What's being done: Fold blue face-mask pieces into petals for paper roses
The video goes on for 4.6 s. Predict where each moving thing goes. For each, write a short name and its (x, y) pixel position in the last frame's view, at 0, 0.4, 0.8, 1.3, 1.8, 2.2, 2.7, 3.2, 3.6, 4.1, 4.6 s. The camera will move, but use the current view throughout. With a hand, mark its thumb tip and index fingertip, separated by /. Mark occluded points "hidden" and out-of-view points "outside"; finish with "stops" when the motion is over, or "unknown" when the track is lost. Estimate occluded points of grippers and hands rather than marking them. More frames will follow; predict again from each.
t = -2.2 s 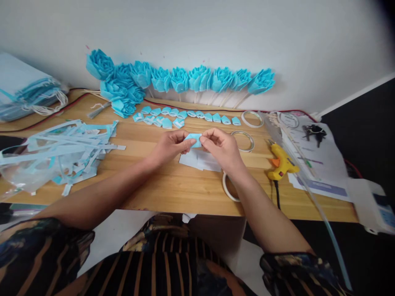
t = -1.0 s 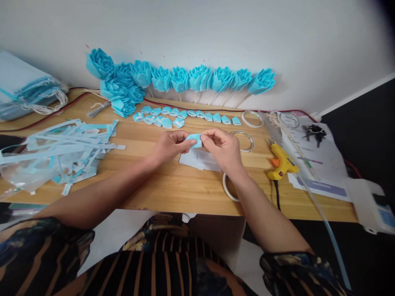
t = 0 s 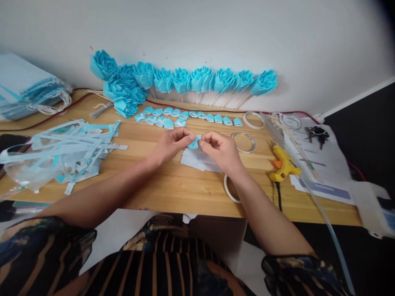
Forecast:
left hand: (199, 136)/(193, 142) (200, 140)/(192, 144) (197, 136)/(193, 141) (199, 144)/(194, 146) (200, 141)/(191, 143) (198, 140)/(190, 143) (199, 140)/(190, 143) (199, 141)/(190, 144) (199, 137)/(192, 144) (202, 147)/(192, 149) (194, 138)/(186, 140)
right hand: (199, 143)/(200, 145) (198, 145)/(199, 149) (202, 139)/(204, 142) (201, 138)/(203, 141) (202, 137)/(200, 144) (199, 141)/(199, 144) (198, 141)/(200, 146) (199, 142)/(201, 146) (200, 141)/(203, 145) (197, 141)/(200, 145) (260, 106)/(248, 118)

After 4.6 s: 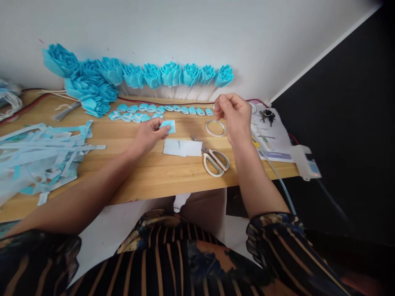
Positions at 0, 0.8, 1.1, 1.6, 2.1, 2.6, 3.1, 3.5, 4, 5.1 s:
blue mask piece folded into a petal: (169, 127) (178, 144) (178, 140) (176, 134) (176, 135) (174, 133) stops
left hand: (173, 127)/(166, 131) (179, 146)/(177, 146) (178, 142)/(175, 143) (176, 135)/(172, 138) stops
right hand: (219, 94)/(214, 105) (195, 160)/(189, 155) (201, 145)/(199, 143) (203, 141)/(201, 143) (198, 127)/(193, 127) (182, 129)/(177, 129) (182, 130)/(176, 132) (181, 131)/(175, 132) (182, 129)/(177, 131) (180, 132)/(176, 134)

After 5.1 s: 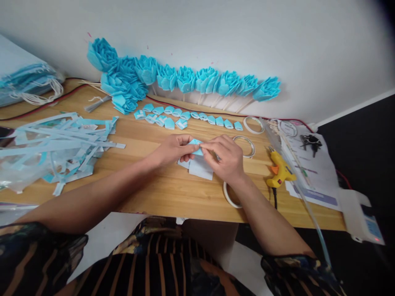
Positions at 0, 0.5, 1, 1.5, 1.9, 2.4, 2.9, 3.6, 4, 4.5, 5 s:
blue mask piece folded into a petal: (196, 146) (197, 146) (198, 151) (200, 143) (200, 140) (200, 143) (203, 151) (201, 145) stops
left hand: (201, 148)/(194, 152) (200, 143)/(194, 148) (198, 145)/(192, 152) (205, 149)/(195, 151) (200, 145)/(193, 147) (205, 152)/(193, 155) (203, 158)/(188, 160) (201, 151)/(189, 156) (201, 150)/(189, 157) (202, 150)/(192, 157) (202, 149)/(194, 159)
right hand: (205, 148)/(200, 149) (206, 148)/(198, 146) (208, 145)/(201, 132) (206, 145)/(203, 131) (205, 145)/(200, 133) (204, 145)/(200, 133) (200, 151)/(197, 135) (230, 143)/(224, 138) (223, 160)/(219, 159) (224, 157)/(222, 159) (226, 143)/(221, 145)

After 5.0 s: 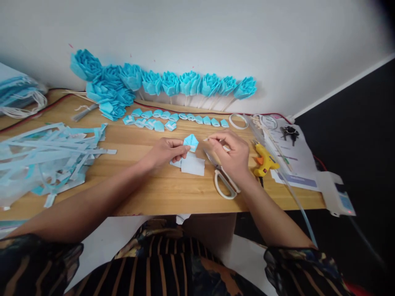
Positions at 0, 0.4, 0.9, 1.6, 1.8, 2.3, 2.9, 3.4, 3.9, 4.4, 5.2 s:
right hand: (211, 139)/(207, 141) (201, 143)/(197, 143) (200, 145)/(194, 145) (202, 142)/(199, 143) (201, 143)/(198, 145) (198, 145)/(193, 147) (196, 149)/(190, 148) (199, 141)/(193, 133) (195, 149)/(189, 134) (196, 145)/(191, 133) (197, 144)/(193, 133)

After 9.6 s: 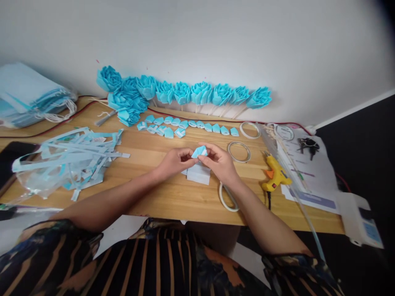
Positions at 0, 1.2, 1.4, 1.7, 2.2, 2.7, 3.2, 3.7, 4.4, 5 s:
blue mask piece folded into a petal: (199, 152) (200, 144) (211, 137) (201, 134) (193, 140) stops
flat blue and white mask square: (185, 172) (185, 172) (185, 172) (185, 172) (185, 172) (185, 172) (185, 172) (192, 167) (202, 160) (199, 175)
left hand: (200, 161)/(194, 162) (195, 154)/(192, 156) (195, 156)/(194, 159) (190, 150)/(189, 156) (167, 134)/(173, 134) (178, 138)/(179, 138) (175, 139)/(177, 135) (193, 182)/(193, 179) (191, 159)/(189, 159) (200, 187)/(202, 187)
right hand: (198, 157)/(197, 145) (204, 150)/(207, 149) (214, 144)/(216, 142) (206, 139)/(203, 138) (200, 143)/(194, 135) (199, 148)/(194, 143) (204, 142)/(192, 134) (230, 198)/(220, 187) (218, 199)/(216, 184) (252, 164)/(243, 155)

